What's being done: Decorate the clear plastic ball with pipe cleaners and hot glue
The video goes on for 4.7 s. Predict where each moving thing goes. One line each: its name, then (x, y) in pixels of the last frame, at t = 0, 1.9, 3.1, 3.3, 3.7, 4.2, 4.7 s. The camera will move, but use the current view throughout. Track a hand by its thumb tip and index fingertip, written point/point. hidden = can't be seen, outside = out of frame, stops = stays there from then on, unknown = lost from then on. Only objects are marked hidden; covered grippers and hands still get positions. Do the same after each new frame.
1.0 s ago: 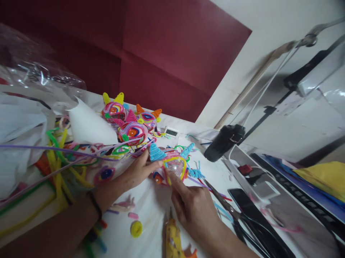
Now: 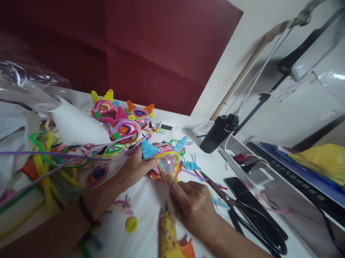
long light blue pipe cleaner: (217, 202) (217, 203) (221, 209) stops
left hand: (159, 158)/(157, 144) (161, 165)/(155, 144) (159, 164)/(153, 144) (160, 164)/(153, 145) (160, 165)/(153, 145) (162, 166)/(155, 146) (164, 169)/(155, 147)

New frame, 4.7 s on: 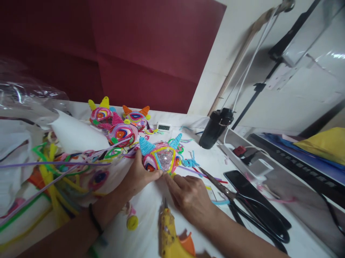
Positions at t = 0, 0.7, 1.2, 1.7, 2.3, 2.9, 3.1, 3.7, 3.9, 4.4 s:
long light blue pipe cleaner: (217, 203) (227, 201) (219, 189) (216, 184) (214, 184) (215, 187) stops
right hand: (173, 182)/(164, 175) (176, 177)/(170, 176) (172, 170)/(167, 171) stops

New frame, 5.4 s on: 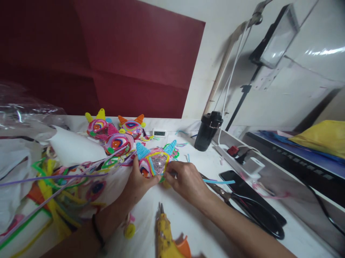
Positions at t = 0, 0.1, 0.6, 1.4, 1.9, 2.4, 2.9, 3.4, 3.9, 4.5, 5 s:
clear ball with blue horns and colorful trim: (156, 162) (156, 162) (157, 162) (156, 161) (156, 162) (157, 162) (152, 162) stops
long light blue pipe cleaner: (208, 181) (208, 181) (211, 180) (207, 160) (203, 155) (198, 156) (193, 147) (189, 144) (191, 144) (194, 146) (197, 146)
right hand: (169, 174)/(167, 176) (168, 174)/(166, 176) (169, 176)/(166, 175) (172, 168)/(167, 172) (168, 173)/(164, 177) (165, 175)/(163, 179) (162, 170)/(161, 175) (157, 166)/(158, 170) (163, 164)/(157, 164) (162, 167)/(157, 162) (165, 168)/(164, 169)

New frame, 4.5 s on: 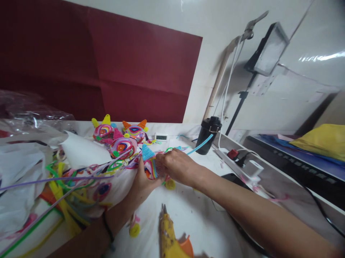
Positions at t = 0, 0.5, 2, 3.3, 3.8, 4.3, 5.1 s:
clear ball with blue horns and colorful trim: (153, 166) (154, 165) (162, 165) hidden (161, 164) stops
long light blue pipe cleaner: (195, 149) (197, 149) (207, 170) hidden (202, 160) (198, 161) (201, 163)
yellow hot glue gun: (169, 242) (169, 242) (169, 242) (169, 242) outside (186, 234) (189, 202)
right hand: (165, 169)/(160, 164) (168, 170)/(167, 171) (180, 227)/(174, 221) outside/(195, 247) outside/(185, 248) (209, 242)/(191, 223) (192, 215)/(187, 200)

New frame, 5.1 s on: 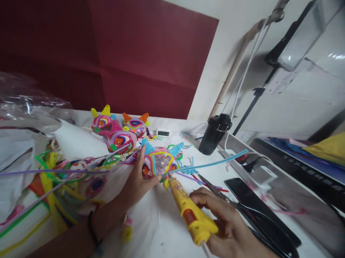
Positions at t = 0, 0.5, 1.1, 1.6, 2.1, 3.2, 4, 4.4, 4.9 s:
long light blue pipe cleaner: (205, 166) (209, 170) stops
left hand: (160, 174)/(144, 145) (160, 177)/(154, 150) stops
right hand: (192, 228)/(188, 209) (192, 228)/(187, 212) (190, 228)/(185, 213) (192, 220)/(188, 214) (189, 223)/(185, 214) (188, 223)/(187, 218) (188, 223)/(189, 217) (191, 219)/(189, 211) (186, 226)/(188, 221)

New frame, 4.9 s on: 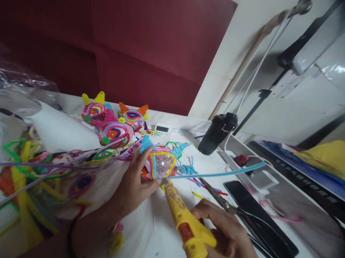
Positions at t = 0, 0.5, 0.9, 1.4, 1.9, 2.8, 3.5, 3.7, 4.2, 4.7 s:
long light blue pipe cleaner: (212, 175) (212, 175) (212, 174) (212, 172) (216, 168) (190, 142) (193, 146) (193, 148) (190, 147) (189, 142)
yellow hot glue gun: (186, 225) (186, 225) (185, 241) outside stops
right hand: (188, 239)/(189, 231) (189, 244)/(189, 227) outside/(194, 249) (184, 222)/(180, 208) (172, 175)/(172, 184) (169, 166)/(174, 168) (168, 160)/(172, 164) (168, 160)/(172, 165) (167, 159)/(174, 166) (165, 160)/(177, 164)

